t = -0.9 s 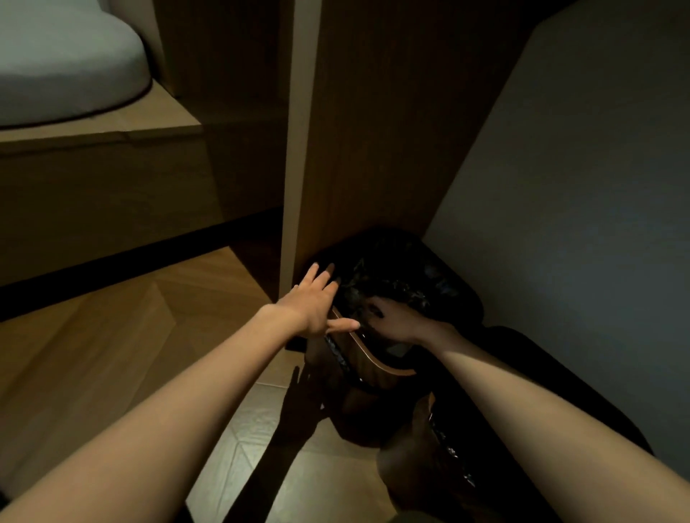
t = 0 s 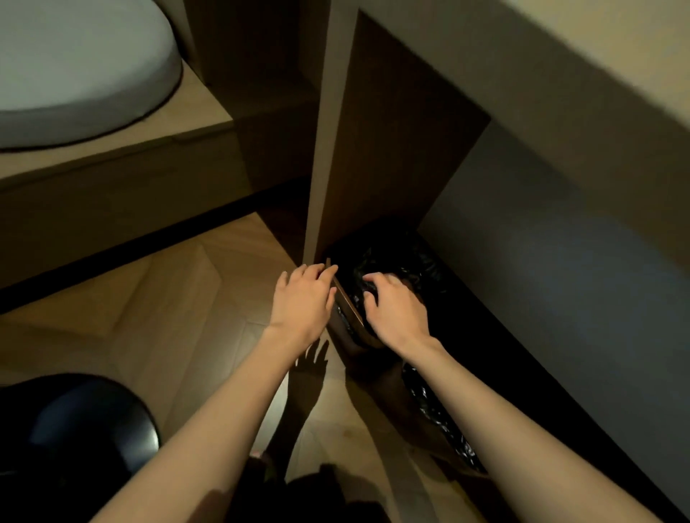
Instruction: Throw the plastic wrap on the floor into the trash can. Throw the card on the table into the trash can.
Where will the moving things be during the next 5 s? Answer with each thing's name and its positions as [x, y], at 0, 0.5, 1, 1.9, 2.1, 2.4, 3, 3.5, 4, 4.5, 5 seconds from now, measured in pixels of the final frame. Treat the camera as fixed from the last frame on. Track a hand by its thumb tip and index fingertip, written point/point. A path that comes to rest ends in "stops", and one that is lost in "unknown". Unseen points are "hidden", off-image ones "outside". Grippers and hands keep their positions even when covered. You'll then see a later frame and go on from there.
left hand: [334, 284]/[336, 257] [294, 229]/[282, 161] unknown
right hand: [368, 287]/[366, 269] [391, 239]/[376, 199] unknown

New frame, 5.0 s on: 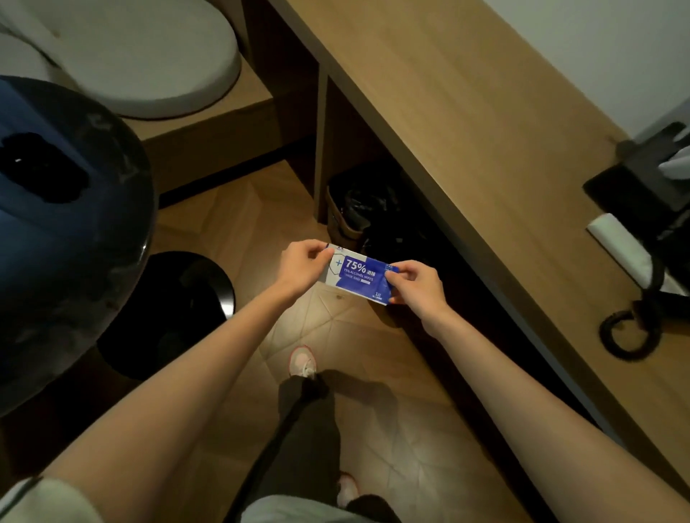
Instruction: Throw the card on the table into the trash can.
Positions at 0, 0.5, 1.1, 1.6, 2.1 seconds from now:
blue and white card-like wipe packet: [360, 274] [358, 206] [347, 199] stops
left hand: [332, 247]/[332, 250] [325, 184]/[326, 181] [330, 200]/[328, 191] [343, 214]/[346, 206] [326, 208]/[322, 192]
right hand: [386, 269]/[390, 265] [380, 216]/[380, 216] [361, 214]/[365, 208] [356, 230]/[354, 230] [344, 221]/[343, 211]

